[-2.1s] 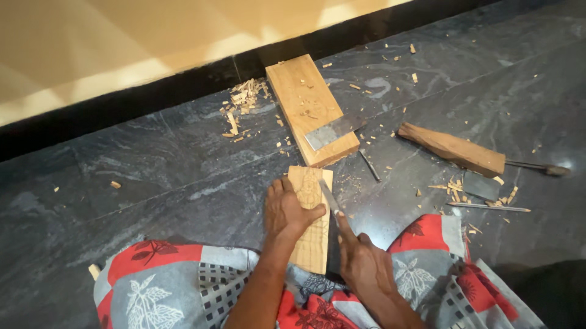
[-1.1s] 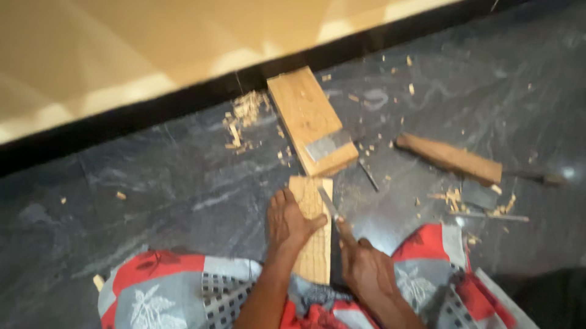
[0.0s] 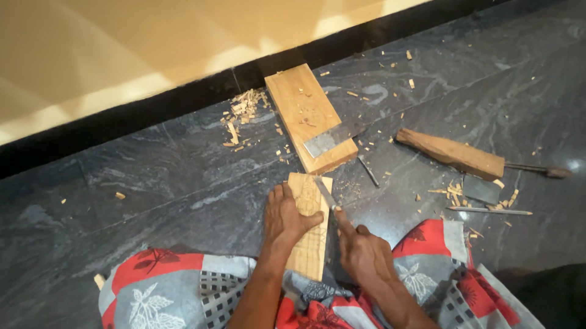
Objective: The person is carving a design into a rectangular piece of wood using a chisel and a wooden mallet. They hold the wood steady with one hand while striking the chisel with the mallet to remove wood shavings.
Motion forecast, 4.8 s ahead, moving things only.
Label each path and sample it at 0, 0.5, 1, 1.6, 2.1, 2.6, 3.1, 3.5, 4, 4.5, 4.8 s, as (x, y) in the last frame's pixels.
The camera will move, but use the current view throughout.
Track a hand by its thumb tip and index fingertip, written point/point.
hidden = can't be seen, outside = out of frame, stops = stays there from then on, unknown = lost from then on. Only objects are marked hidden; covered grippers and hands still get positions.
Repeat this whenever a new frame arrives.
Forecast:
small carved wooden block: (308, 226) (306, 226) (312, 223) (314, 222) (312, 217) (315, 217) (316, 223) stops
narrow chisel with wooden handle: (334, 207) (332, 204) (350, 211) (342, 215) (341, 211) (338, 198) (341, 202) (348, 214) (345, 213) (343, 214) (341, 203)
left hand: (320, 213)/(288, 183) (319, 216)/(289, 187) (325, 212)/(286, 187) (329, 210)/(287, 185) stops
right hand: (344, 239)/(341, 212) (342, 237)/(338, 210) (357, 234)/(355, 209) (353, 246)/(348, 216) (352, 245)/(349, 214) (350, 236)/(346, 207) (351, 231)/(349, 205) (357, 246)/(354, 218) (352, 242)/(350, 213) (348, 234)/(345, 207) (349, 236)/(346, 210)

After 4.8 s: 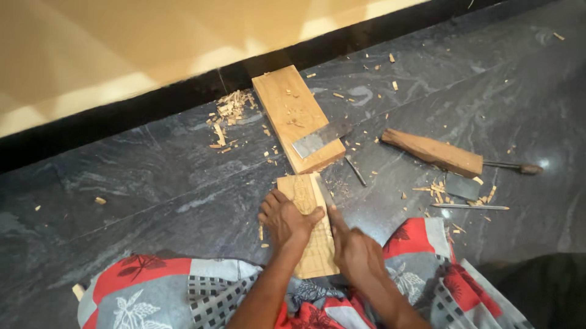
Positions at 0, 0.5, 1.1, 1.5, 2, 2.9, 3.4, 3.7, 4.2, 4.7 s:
narrow chisel with wooden handle: (331, 204) (333, 202) (335, 214) (332, 210) (329, 203) (331, 217) (346, 217) (340, 223) (334, 206) (330, 205)
left hand: (321, 210)/(274, 190) (321, 209)/(272, 190) (321, 210)/(273, 190) (321, 208)/(273, 190) (321, 209)/(273, 190) (321, 210)/(273, 191) (299, 201)/(280, 180) stops
right hand: (338, 236)/(336, 210) (340, 235)/(337, 210) (339, 235)/(335, 208) (342, 241)/(338, 215) (338, 234)/(333, 207) (337, 232)/(331, 207) (357, 248)/(353, 220) (352, 253)/(347, 224) (340, 239)/(339, 211) (338, 236)/(336, 209)

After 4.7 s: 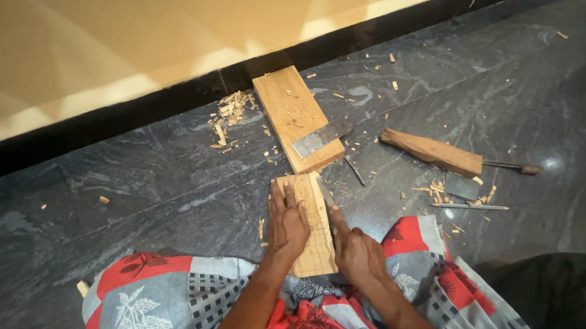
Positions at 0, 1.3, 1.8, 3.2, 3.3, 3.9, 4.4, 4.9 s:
small carved wooden block: (306, 224) (306, 221) (308, 223) (279, 219) (287, 221) (319, 204) (311, 193) (310, 195)
narrow chisel with wooden handle: (331, 206) (332, 203) (355, 206) (407, 207) (405, 208) (413, 206) (364, 232) (358, 236)
left hand: (301, 202)/(285, 182) (301, 202)/(285, 181) (300, 201)/(279, 181) (305, 215)/(267, 201) (299, 216)/(269, 200) (309, 228)/(313, 176) (306, 220)/(279, 176) (308, 222)/(276, 177)
right hand: (339, 236)/(337, 210) (337, 231)/(335, 205) (360, 227)/(362, 199) (408, 220)/(402, 202) (408, 218)/(401, 203) (416, 216)/(407, 199) (373, 249)/(372, 220) (368, 256)/(368, 232)

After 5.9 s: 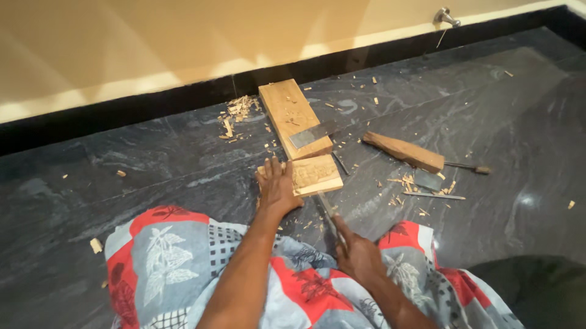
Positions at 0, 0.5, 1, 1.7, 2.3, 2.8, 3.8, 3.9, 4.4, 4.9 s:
narrow chisel with wooden handle: (331, 218) (332, 211) (327, 210) (329, 205) (325, 206) (326, 203) (324, 206) (323, 206) (319, 205) (359, 209)
left hand: (300, 205)/(287, 161) (308, 199)/(288, 159) (322, 197)/(284, 156) (326, 194)/(282, 155) (313, 199)/(271, 158) (311, 194)/(272, 160) stops
right hand: (338, 245)/(337, 215) (335, 239)/(335, 213) (332, 238)/(331, 213) (335, 231)/(333, 207) (333, 235)/(330, 208) (334, 231)/(329, 205) (332, 231)/(328, 207) (331, 233)/(328, 207) (324, 229)/(322, 205) (352, 220)/(358, 204)

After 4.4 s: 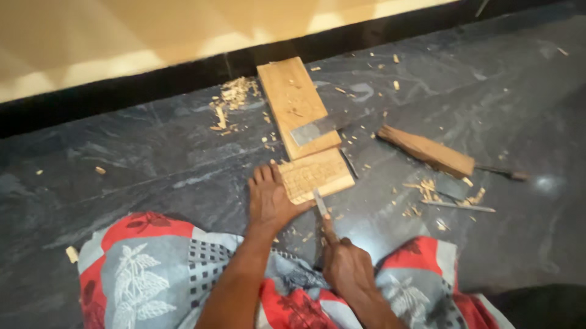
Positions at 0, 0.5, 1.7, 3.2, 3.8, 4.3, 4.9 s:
narrow chisel with wooden handle: (325, 215) (373, 225) (335, 219) (331, 224) (329, 221) (336, 219) (336, 217)
right hand: (329, 244)/(329, 214) (363, 239)/(371, 218) (342, 250)/(337, 221) (341, 250)/(338, 225) (338, 252)/(334, 223) (349, 245)/(343, 221) (343, 244)/(339, 220)

